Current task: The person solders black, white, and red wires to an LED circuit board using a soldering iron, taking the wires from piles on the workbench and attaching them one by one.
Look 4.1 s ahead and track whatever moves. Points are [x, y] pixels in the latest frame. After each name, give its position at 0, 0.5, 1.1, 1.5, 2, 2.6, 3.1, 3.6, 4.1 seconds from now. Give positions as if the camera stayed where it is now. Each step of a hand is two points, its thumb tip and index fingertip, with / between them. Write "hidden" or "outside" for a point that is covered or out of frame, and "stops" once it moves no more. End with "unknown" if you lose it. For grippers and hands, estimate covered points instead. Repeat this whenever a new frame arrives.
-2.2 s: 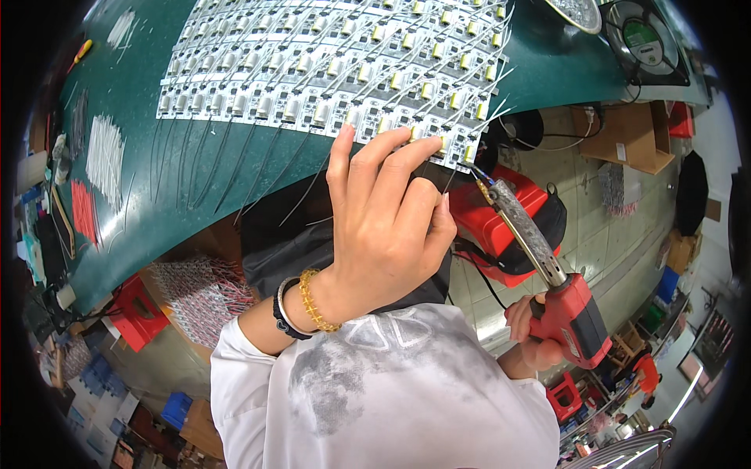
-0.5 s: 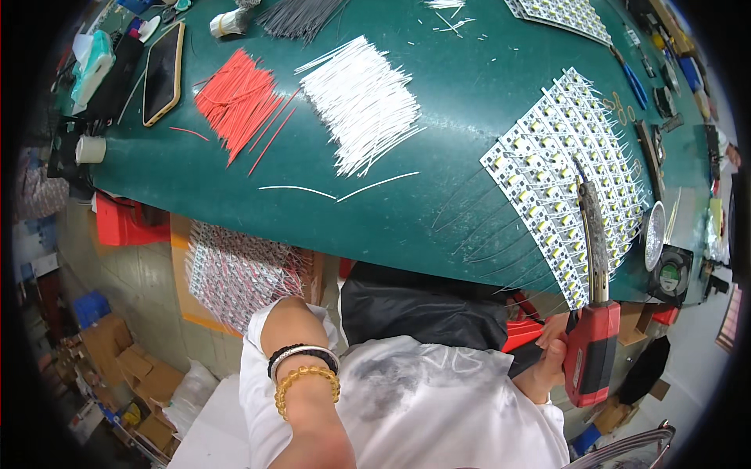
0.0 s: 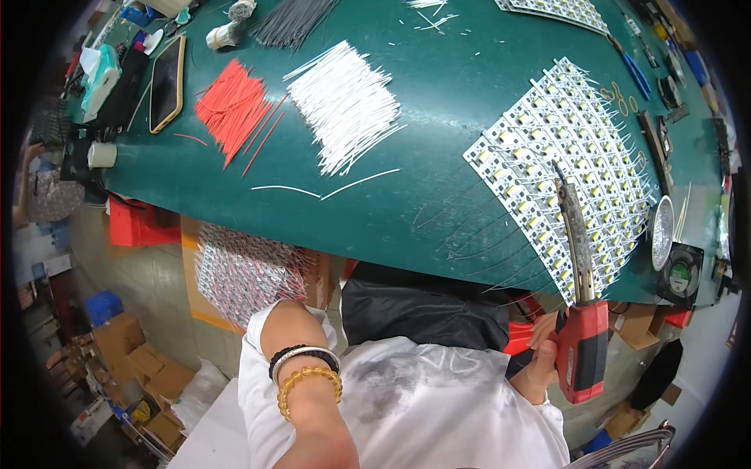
red soldering gun: [584, 305] [584, 300] [592, 296] [580, 305] [581, 305] [582, 301] [572, 305] [562, 289] [561, 279]
small bunch of white wires: hidden hidden hidden hidden hidden [341, 114] [413, 171] [434, 189] [440, 184]
left hand: outside [348, 234]/[340, 226] [406, 196]/[395, 182] outside [344, 240]/[336, 231] [350, 114]/[340, 113] [412, 166]/[406, 171] [438, 182]/[430, 189] [442, 183]/[433, 192]
right hand: [534, 341]/[548, 323] [535, 334]/[533, 331] [554, 337]/[574, 296] [545, 344]/[543, 326] [536, 343]/[534, 330] [539, 342]/[536, 334] [523, 357]/[529, 349] [533, 370]/[528, 353] [548, 356]/[535, 344]

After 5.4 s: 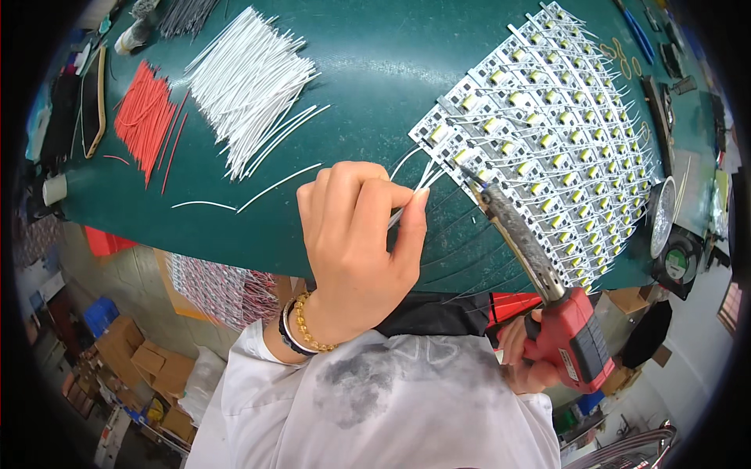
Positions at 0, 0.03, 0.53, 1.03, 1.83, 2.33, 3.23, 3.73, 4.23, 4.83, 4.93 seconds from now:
red soldering gun: [555, 295] [552, 294] [558, 298] [563, 308] [548, 305] [564, 317] [550, 315] [567, 331] [538, 324] [549, 326] [559, 334]
small bunch of white wires: [414, 191] [414, 192] [418, 190] [444, 216] [436, 205] [450, 227] [453, 225] [477, 251] [471, 241] [467, 243] [439, 256]
left hand: [417, 200]/[408, 202] [417, 199]/[407, 201] [413, 192]/[404, 198] [434, 218]/[429, 223] [431, 206]/[428, 214] [449, 230]/[443, 241] [442, 226]/[439, 242] [463, 253]/[462, 262] [464, 243]/[462, 256] [460, 247]/[454, 258] [428, 262]/[425, 267]
right hand: [537, 396]/[525, 330] [531, 390]/[517, 345] [516, 366]/[513, 354] [546, 402]/[535, 322] [538, 368]/[518, 355] [553, 397]/[545, 315] [530, 370]/[517, 360] [542, 406]/[535, 333] [503, 374]/[512, 370] [521, 374]/[521, 365] [534, 391]/[526, 346]

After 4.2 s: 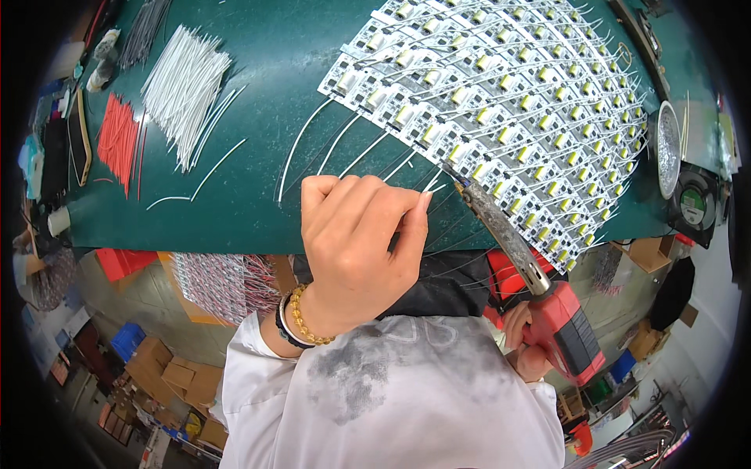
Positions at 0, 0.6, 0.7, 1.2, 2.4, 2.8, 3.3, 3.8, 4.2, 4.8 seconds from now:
red soldering gun: [542, 288] [552, 289] [564, 298] [555, 307] [559, 312] [543, 307] [559, 307] [582, 283] [582, 294] [581, 292]
small bunch of white wires: [422, 193] [417, 197] [385, 215] [450, 203] [467, 214] [467, 215] [466, 208] hidden hidden hidden
left hand: [417, 198]/[412, 211] [411, 203]/[403, 215] [375, 223]/[367, 228] [442, 204]/[434, 219] [456, 217]/[462, 220] [452, 219]/[457, 222] [452, 214]/[455, 218] [221, 169]/[217, 163] [216, 124]/[210, 120] [216, 124]/[218, 107]
right hand: [508, 348]/[518, 343] [524, 348]/[524, 337] [540, 367]/[528, 315] [519, 378]/[525, 362] [546, 397]/[536, 322] [512, 364]/[517, 360] [529, 358]/[526, 337] [536, 359]/[526, 333] [541, 361]/[532, 319] [560, 360]/[559, 293]

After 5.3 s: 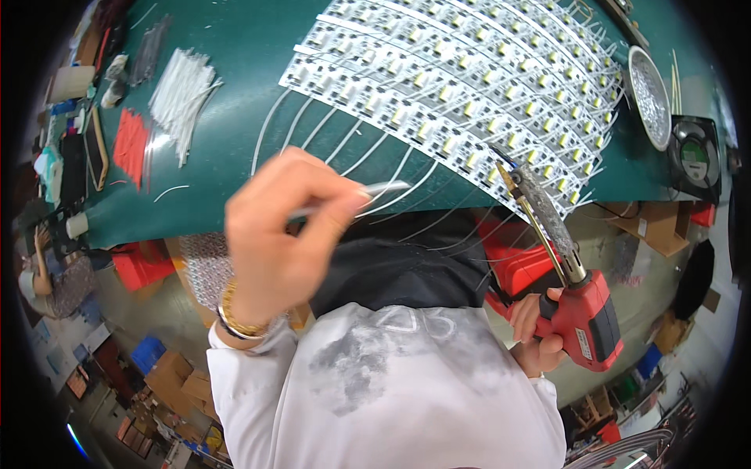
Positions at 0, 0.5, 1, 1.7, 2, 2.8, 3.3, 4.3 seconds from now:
red soldering gun: [575, 278] [583, 299] [567, 294] [560, 298] [582, 304] [554, 300] [569, 307] [558, 307]
small bunch of white wires: [358, 193] [455, 211] [442, 197] [443, 198] [394, 223] [464, 205] [460, 209] [485, 213]
left hand: [354, 193]/[346, 190] [446, 212]/[441, 222] [433, 201]/[430, 215] [435, 201]/[430, 217] [390, 231]/[379, 235] [459, 209]/[449, 225] [452, 214]/[441, 229] [475, 213]/[473, 225]
right hand: [554, 354]/[547, 278] [562, 387]/[560, 303] [548, 367]/[539, 316] [539, 379]/[531, 318] [562, 383]/[557, 303] [532, 351]/[534, 340] [549, 390]/[545, 309] [536, 356]/[533, 341]

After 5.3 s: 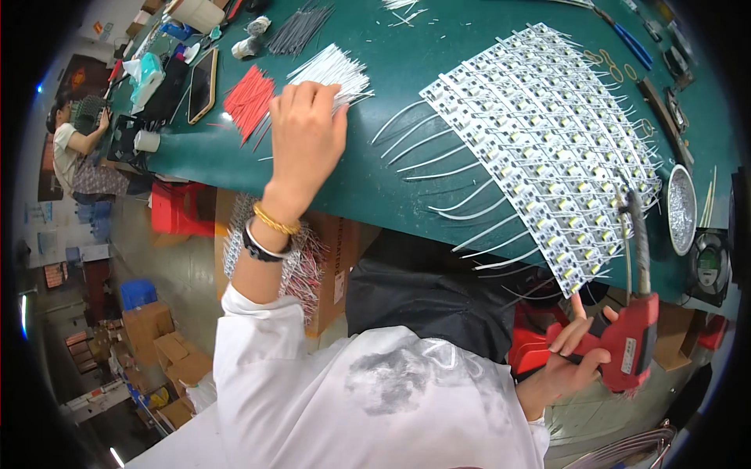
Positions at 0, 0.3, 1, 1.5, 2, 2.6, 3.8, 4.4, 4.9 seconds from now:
red soldering gun: [641, 298] [633, 301] [594, 381] [567, 373] [557, 385] [580, 384] [568, 386] [573, 396] [563, 394]
LED circuit board panel: [552, 143] [551, 137] [539, 170] stops
small bunch of white wires: hidden [347, 95] [520, 267] [515, 264] [510, 263] [527, 293] [526, 279] [542, 293] [540, 294]
left hand: [345, 105]/[342, 93] [343, 92]/[337, 89] [508, 266]/[507, 268] [503, 262]/[503, 266] [501, 265]/[499, 268] [509, 289]/[512, 284] [517, 278]/[518, 282] [530, 294]/[535, 296] [529, 292]/[532, 296]
right hand: [612, 360]/[610, 303] [601, 361]/[606, 307] [553, 447]/[571, 378] [533, 412]/[544, 396] [514, 419]/[523, 418] [550, 446]/[564, 383] [537, 426]/[543, 403] [554, 449]/[563, 394] [528, 438]/[541, 405]

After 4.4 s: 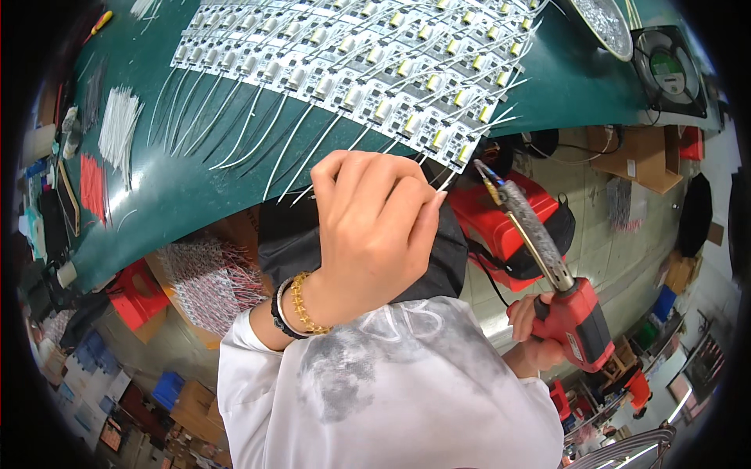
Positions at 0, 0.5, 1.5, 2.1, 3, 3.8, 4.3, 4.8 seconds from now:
red soldering gun: [564, 286] [552, 284] [493, 178] [487, 111] [440, 23] [484, 42] [344, 67] [362, 69]
LED circuit board panel: [361, 49] [361, 49] [361, 49] [361, 49] outside stops
small bunch of red wires: hidden hidden hidden hidden [101, 190] [172, 107] [184, 110] [188, 108]
single curved white wire: [125, 218] [125, 218] [125, 218] [122, 185] hidden hidden hidden hidden
left hand: [427, 199]/[428, 201] [425, 197]/[426, 202] [121, 211]/[113, 204] [143, 198]/[133, 202] [106, 201]/[102, 194] [171, 108]/[170, 112] [183, 112]/[178, 119] [186, 113]/[180, 119]
right hand: [568, 361]/[551, 286] [530, 357]/[533, 305] [452, 261]/[396, 171] [454, 225]/[423, 134] [438, 168]/[418, 78] [462, 203]/[425, 139] [315, 208]/[370, 127] [318, 213]/[383, 135]

